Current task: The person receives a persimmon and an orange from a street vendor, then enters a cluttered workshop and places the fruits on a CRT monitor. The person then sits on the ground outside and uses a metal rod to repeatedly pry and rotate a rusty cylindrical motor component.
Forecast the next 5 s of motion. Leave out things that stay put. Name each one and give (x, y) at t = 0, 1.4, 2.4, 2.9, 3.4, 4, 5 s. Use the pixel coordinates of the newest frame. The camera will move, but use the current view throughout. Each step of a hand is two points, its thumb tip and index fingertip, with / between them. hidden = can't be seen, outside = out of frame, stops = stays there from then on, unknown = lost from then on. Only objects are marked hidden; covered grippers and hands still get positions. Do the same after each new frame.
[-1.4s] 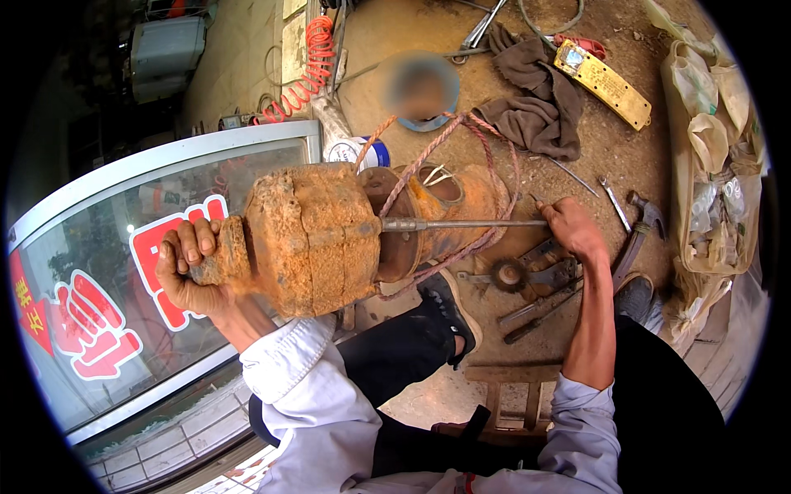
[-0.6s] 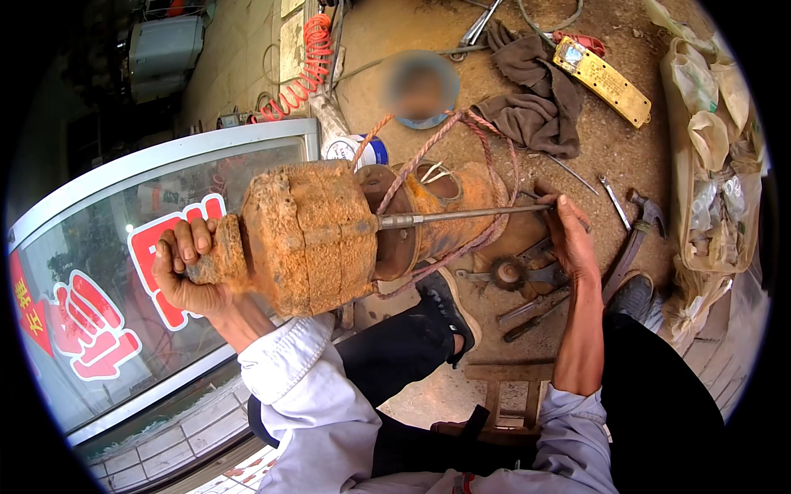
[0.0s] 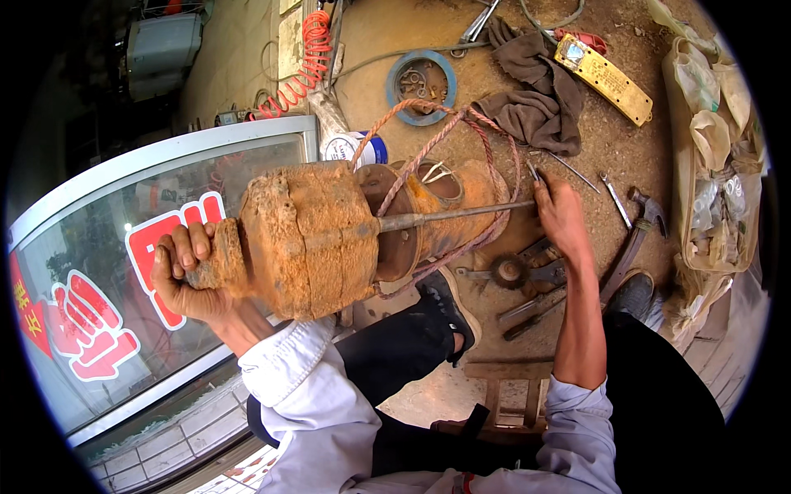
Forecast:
rusty pump motor with rope attached: (350, 231) (349, 235) (373, 267) (357, 284) (355, 287) stops
metal T-handle socket wrench: (467, 212) (488, 212) (498, 215) (484, 244) (534, 260) (528, 247) (466, 249)
left hand: (157, 251)/(178, 276) (157, 255)/(177, 278) (176, 321)/(204, 339) (199, 339)/(221, 353) (206, 338)/(225, 351) stops
right hand: (538, 186)/(539, 181) (563, 173)/(557, 194) (573, 174)/(562, 200) (558, 193)/(552, 219) (598, 207)/(587, 229) (603, 212)/(598, 232) (546, 193)/(541, 216)

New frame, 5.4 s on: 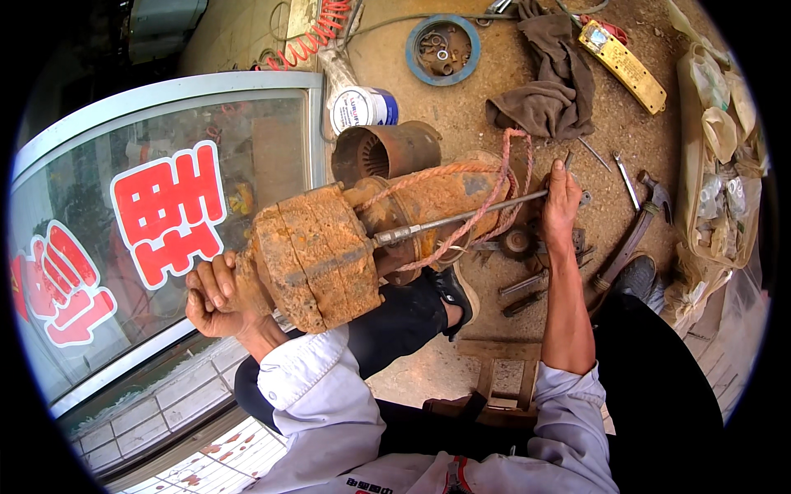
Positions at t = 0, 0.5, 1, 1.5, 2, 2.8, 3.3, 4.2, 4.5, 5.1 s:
metal T-handle socket wrench: (470, 214) (466, 212) (469, 212) (472, 220) (479, 207) (488, 220) (485, 209) (532, 190) (517, 177) (476, 179)
left hand: (190, 293)/(205, 302) (190, 294)/(207, 307) (193, 292)/(206, 300) (189, 291)/(206, 299) (163, 262)/(194, 268) (173, 244)/(195, 259) (174, 251)/(194, 266) (176, 263)/(197, 278) (178, 268)/(201, 287) (176, 267)/(198, 288)
right hand: (559, 164)/(551, 186) (552, 158)/(544, 182) (546, 159)/(545, 184) (533, 175)/(546, 190) (546, 177)/(546, 195) (564, 205)/(543, 201) (572, 175)/(555, 190) (614, 171)/(597, 195) (606, 153)/(592, 176) (570, 142)/(557, 169)

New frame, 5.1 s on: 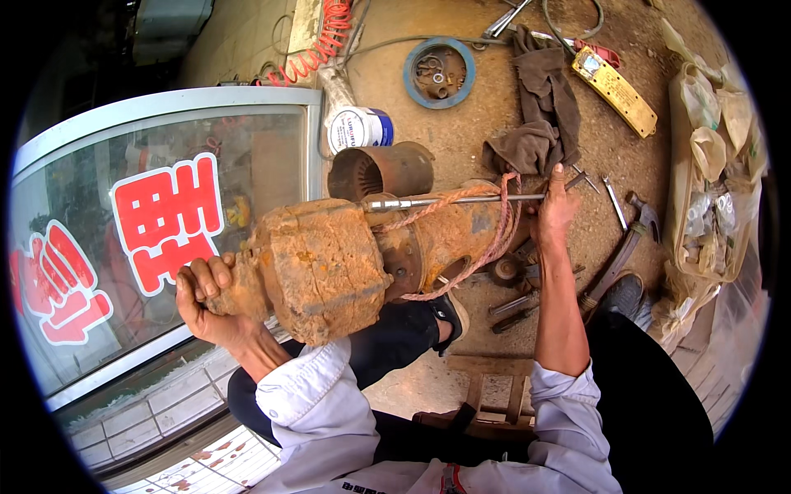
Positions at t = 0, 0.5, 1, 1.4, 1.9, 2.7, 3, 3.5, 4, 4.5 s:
metal T-handle socket wrench: (467, 200) (464, 205) (466, 208) (463, 210) (465, 219) (463, 216) (461, 222) (466, 216) (461, 211) (458, 198)
left hand: (178, 277)/(199, 298) (178, 289)/(200, 310) (180, 293)/(201, 311) (180, 293)/(201, 311) (188, 313)/(205, 326) (177, 287)/(200, 310) (176, 280)/(197, 305) stops
right hand: (560, 165)/(547, 190) (547, 160)/(530, 173) (560, 165)/(541, 181) (545, 167)/(531, 189) (524, 190)/(525, 204) (521, 193)/(522, 209) (529, 181)/(523, 201) (542, 182)/(531, 198) (544, 175)/(531, 192) (543, 161)/(534, 173)

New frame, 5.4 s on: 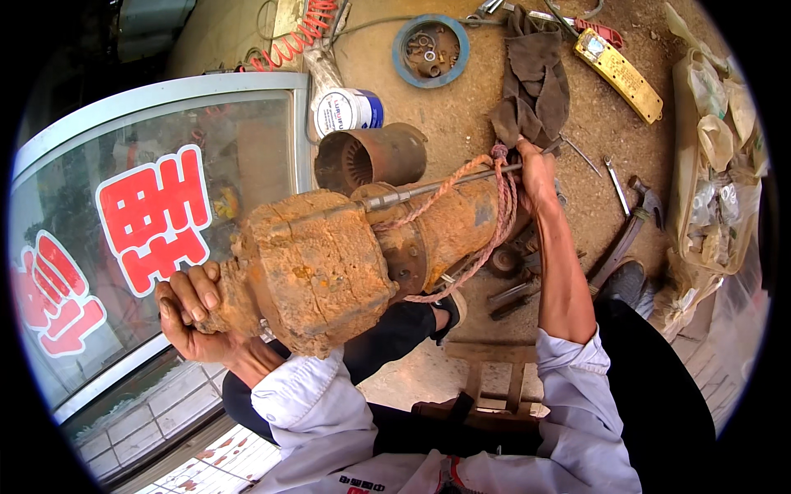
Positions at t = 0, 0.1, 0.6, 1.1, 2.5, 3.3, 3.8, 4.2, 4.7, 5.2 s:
rusty pump motor with rope attached: (352, 256) (352, 258) (355, 251) (346, 243) (342, 237) (339, 238) (340, 238) (341, 243) (346, 248) (348, 239)
metal T-handle socket wrench: (451, 182) (451, 182) (452, 179) (445, 162) (520, 224) (463, 221) (455, 210) (455, 211) (464, 219) (495, 169)
left hand: (161, 302)/(182, 319) (161, 305)/(183, 322) (154, 281)/(179, 304) (156, 272)/(177, 290) (160, 263)/(177, 275) (162, 264)/(177, 278) (158, 267)/(177, 277) (159, 275)/(179, 288) (159, 280)/(180, 296) (154, 267)/(172, 284)
right hand: (521, 140)/(510, 149) (518, 141)/(507, 148) (532, 134)/(522, 154) (522, 131)/(520, 152) (618, 192)/(608, 212) (569, 177)/(551, 200) (559, 164)/(536, 175) (533, 152)/(528, 172) (522, 174)/(523, 188) (570, 144)/(564, 167)

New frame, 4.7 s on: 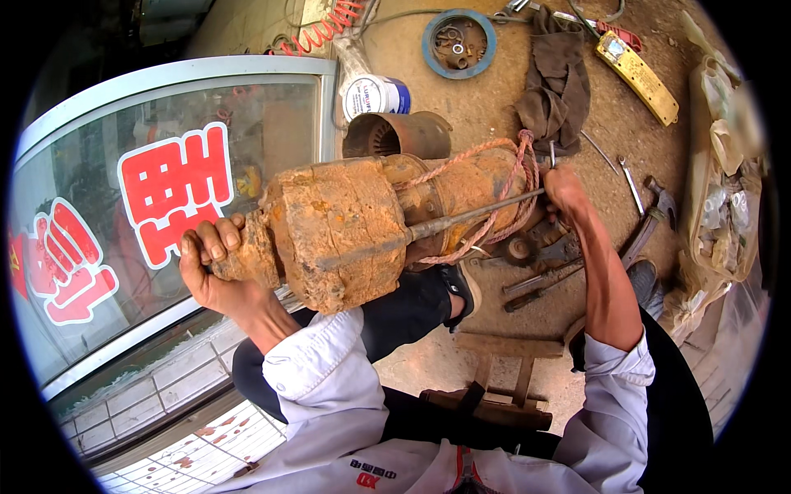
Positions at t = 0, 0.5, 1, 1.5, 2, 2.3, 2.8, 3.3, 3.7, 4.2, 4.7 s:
rusty pump motor with rope attached: (372, 222) (374, 215) (369, 211) (365, 210) (364, 208) (365, 207) (368, 213) (365, 213) (377, 197) stops
metal T-handle socket wrench: (484, 209) (517, 162) (491, 196) (480, 197) (477, 191) (477, 189) (481, 184) (528, 158) (499, 220) (484, 215) (485, 217)
left hand: (182, 243)/(202, 259) (177, 230)/(195, 247) (177, 223)/(195, 241) (180, 222)/(197, 239) (180, 224)/(196, 235) (180, 230)/(197, 241) (179, 232)/(198, 242) (179, 227)/(195, 242) (170, 202)/(186, 218) stops
right hand: (542, 168)/(543, 182) (589, 142)/(583, 164) (581, 160)/(570, 183) (575, 158)/(562, 180) (573, 154)/(555, 172) (559, 147)/(553, 167) (551, 146)/(547, 161) (600, 142)/(594, 165) (579, 179)/(570, 196) (571, 176)/(562, 195) (571, 178)/(560, 194)

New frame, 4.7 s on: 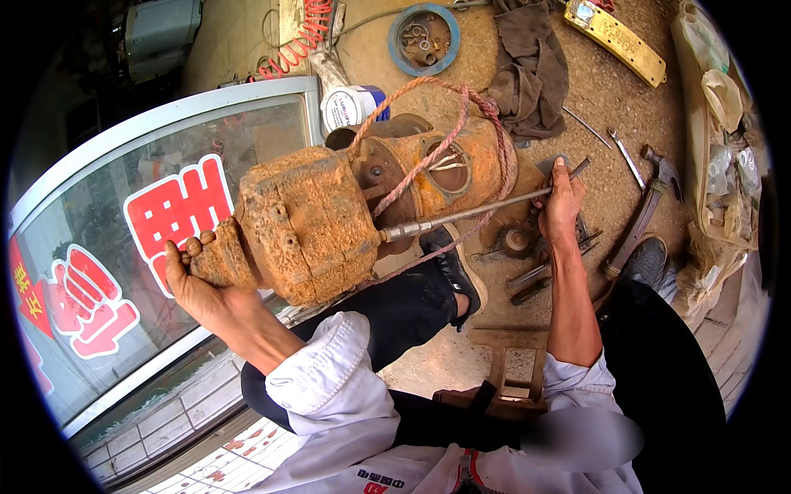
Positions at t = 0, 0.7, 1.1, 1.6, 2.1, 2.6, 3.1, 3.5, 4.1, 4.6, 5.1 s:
metal T-handle socket wrench: (476, 211) (475, 211) (470, 206) (465, 208) (470, 215) (472, 209) (484, 223) (483, 227) (493, 216) (479, 216) (479, 223)
right hand: (561, 159)/(551, 178) (562, 157)/(551, 176) (544, 152)/(540, 174) (527, 149)/(541, 149) (541, 183)/(539, 177) (550, 179)/(539, 173) (564, 174)/(560, 195) (565, 184)/(573, 198) (590, 189)/(574, 168) (556, 172)/(542, 182) (565, 171)/(576, 186)

